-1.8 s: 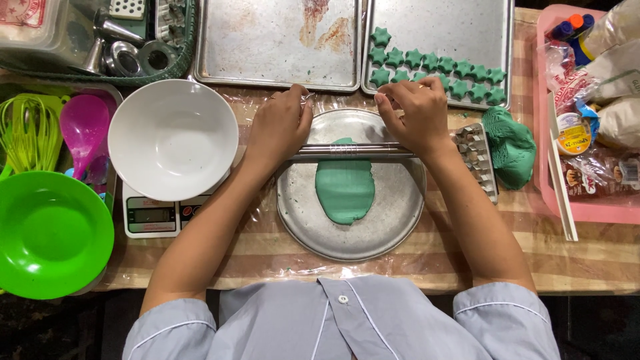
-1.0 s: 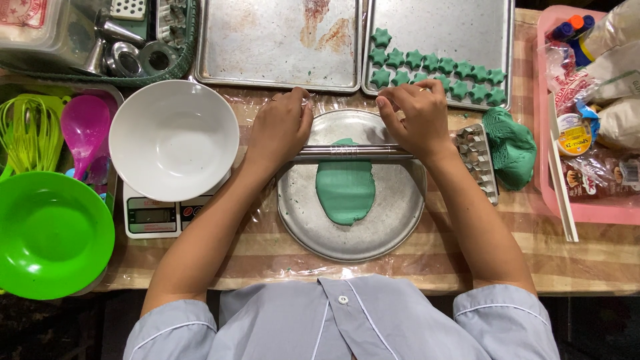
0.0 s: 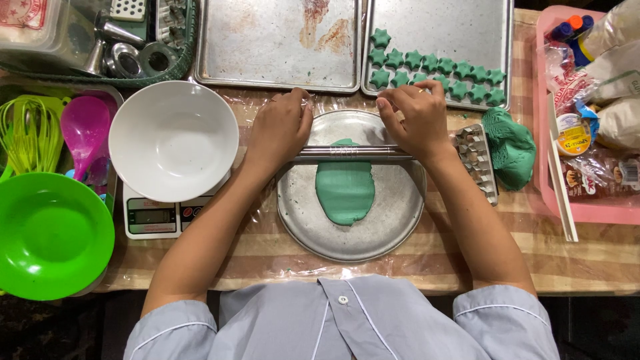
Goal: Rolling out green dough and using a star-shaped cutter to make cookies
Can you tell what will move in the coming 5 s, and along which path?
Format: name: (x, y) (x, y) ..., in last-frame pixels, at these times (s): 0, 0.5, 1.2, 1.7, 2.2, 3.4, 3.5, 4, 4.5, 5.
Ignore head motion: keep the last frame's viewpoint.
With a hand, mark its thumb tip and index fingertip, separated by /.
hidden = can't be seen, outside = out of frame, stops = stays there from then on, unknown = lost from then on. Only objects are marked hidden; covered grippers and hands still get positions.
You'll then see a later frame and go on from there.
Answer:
steel rolling pin: (348, 153) (348, 153) (348, 154) (344, 177) (342, 197) (346, 191) (345, 189) (345, 199) (346, 206) (346, 205)
round metal plate: (351, 187) (351, 187) (351, 187) (348, 202) (346, 202) (350, 179) stops
flattened green dough: (345, 183) (345, 183) (345, 183) (343, 201) (342, 200) (347, 175) stops
left hand: (306, 111)/(303, 101) (308, 111)/(303, 102) (314, 112)/(309, 101) (322, 146)/(313, 124) (325, 191)/(314, 153) (338, 233)/(322, 166) (334, 206)/(317, 145) (325, 200)/(303, 150) (326, 217)/(310, 167) (325, 215)/(308, 165)
right hand: (376, 100)/(380, 97) (377, 101)/(379, 98) (377, 107)/(381, 103) (370, 149)/(371, 130) (354, 203)/(365, 159) (361, 206)/(367, 166) (363, 195)/(366, 159) (359, 207)/(369, 158) (362, 219)/(370, 176) (363, 214)/(369, 175)

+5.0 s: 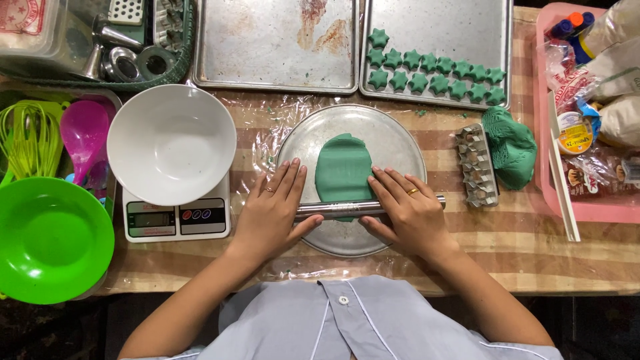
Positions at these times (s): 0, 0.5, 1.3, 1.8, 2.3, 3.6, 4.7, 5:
steel rolling pin: (344, 208) (344, 209) (346, 207) (347, 179) (347, 152) (346, 147) (346, 177) (345, 159)
left hand: (323, 219)/(305, 169) (289, 190)/(298, 202) (315, 213)/(315, 203) (321, 188)/(320, 167) (314, 108)/(300, 115) (314, 107)/(305, 93) (321, 175)/(306, 137) (333, 150)/(315, 112)
right hand: (362, 218)/(367, 178) (361, 217)/(367, 179) (369, 211)/(372, 192) (370, 186)/(374, 163) (368, 125)/(378, 120) (374, 113)/(384, 106) (358, 189)/(379, 144) (362, 153)/(371, 123)

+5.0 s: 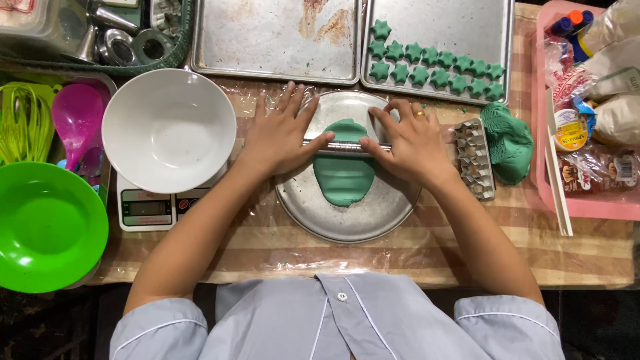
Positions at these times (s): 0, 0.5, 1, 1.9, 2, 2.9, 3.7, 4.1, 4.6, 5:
steel rolling pin: (346, 148) (346, 155) (346, 168) (347, 180) (347, 182) (348, 181) (349, 182) (350, 193) (349, 192) (350, 184)
left hand: (335, 138)/(317, 100) (335, 161)/(310, 109) (328, 185)/(310, 138) (324, 178)/(308, 134) (325, 181)/(308, 136) (329, 182)/(310, 137) (330, 186)/(311, 139) (330, 224)/(318, 163) (318, 203)/(318, 170) (325, 194)/(316, 174)
right hand: (364, 142)/(373, 112) (363, 157)/(377, 125) (371, 184)/(375, 143) (368, 189)/(374, 144) (368, 192)/(375, 147) (369, 186)/(378, 149) (370, 189)/(378, 151) (372, 216)/(381, 169) (377, 204)/(378, 173) (391, 191)/(388, 174)

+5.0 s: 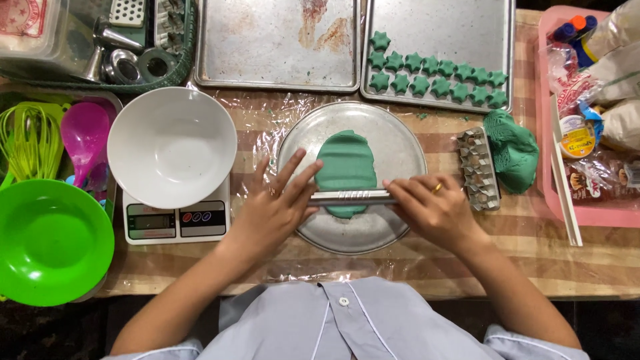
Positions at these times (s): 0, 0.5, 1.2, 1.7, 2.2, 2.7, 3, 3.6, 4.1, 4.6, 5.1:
steel rolling pin: (349, 197) (347, 167) (348, 166) (348, 180) (346, 182) (348, 195) (347, 206) (351, 170) (350, 138) (348, 132) (347, 138)
left hand: (323, 208)/(315, 188) (324, 157)/(316, 122) (320, 155)/(318, 126) (318, 191)/(315, 156) (310, 159)/(302, 132) (311, 187)/(305, 154) (319, 217)/(308, 173) (308, 183)/(304, 160) (318, 141)/(299, 129) (310, 118)/(298, 121) (316, 136)/(300, 119)
right hand: (390, 204)/(387, 187) (375, 166)/(373, 140) (373, 170)/(379, 135) (375, 201)/(381, 160) (372, 179)/(374, 141) (369, 205)/(374, 159) (370, 227)/(379, 179) (395, 176)/(388, 161) (393, 150)/(384, 127) (374, 149)/(378, 115) (369, 163)/(379, 117)

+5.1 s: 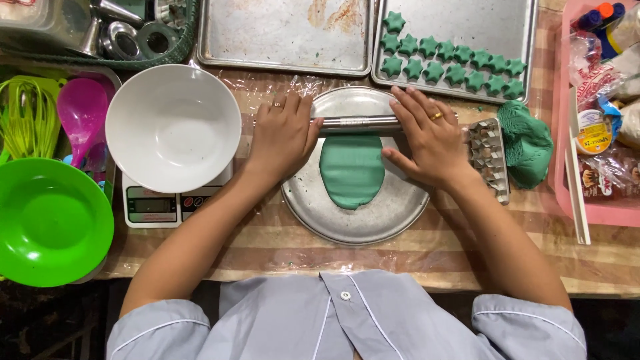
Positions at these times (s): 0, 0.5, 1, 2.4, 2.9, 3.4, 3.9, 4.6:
steel rolling pin: (355, 124) (355, 127) (354, 132) (355, 149) (353, 151) (354, 161) (353, 161) (351, 187)
left hand: (323, 120)/(307, 101) (332, 95)/(312, 95) (334, 110)/(323, 79) (339, 163)/(322, 107) (334, 130)/(318, 94) (337, 162)/(322, 114) (338, 168)/(324, 115) (329, 202)/(321, 140)
right hand: (377, 151)/(390, 102) (389, 117)/(389, 110) (384, 134)/(386, 100) (381, 173)/(389, 130) (386, 135)/(388, 107) (378, 168)/(386, 126) (378, 167)/(385, 127) (385, 195)/(395, 147)

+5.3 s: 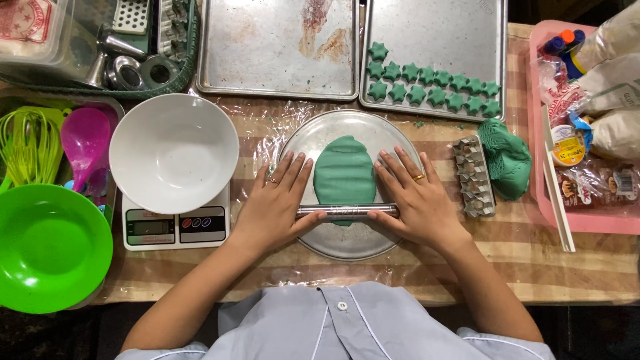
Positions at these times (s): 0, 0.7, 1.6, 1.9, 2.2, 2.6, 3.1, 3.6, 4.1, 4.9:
steel rolling pin: (345, 211) (346, 211) (346, 212) (346, 215) (346, 221) (348, 225) (349, 171) (347, 172) (347, 175) (347, 199)
left hand: (328, 218)/(311, 163) (327, 216)/(311, 169) (327, 223)/(320, 173) (328, 229)/(322, 178) (324, 232)/(322, 185) (310, 231)/(323, 211) (321, 180)/(321, 158) (319, 198)/(320, 165) (328, 156)/(326, 130) (333, 215)/(318, 173)
right hand: (365, 216)/(374, 166) (367, 216)/(374, 171) (365, 219)/(374, 173) (366, 223)/(375, 177) (366, 230)/(375, 185) (375, 233)/(381, 207) (383, 182)/(395, 159) (368, 193)/(374, 154) (365, 185)/(361, 146) (369, 227)/(367, 182)

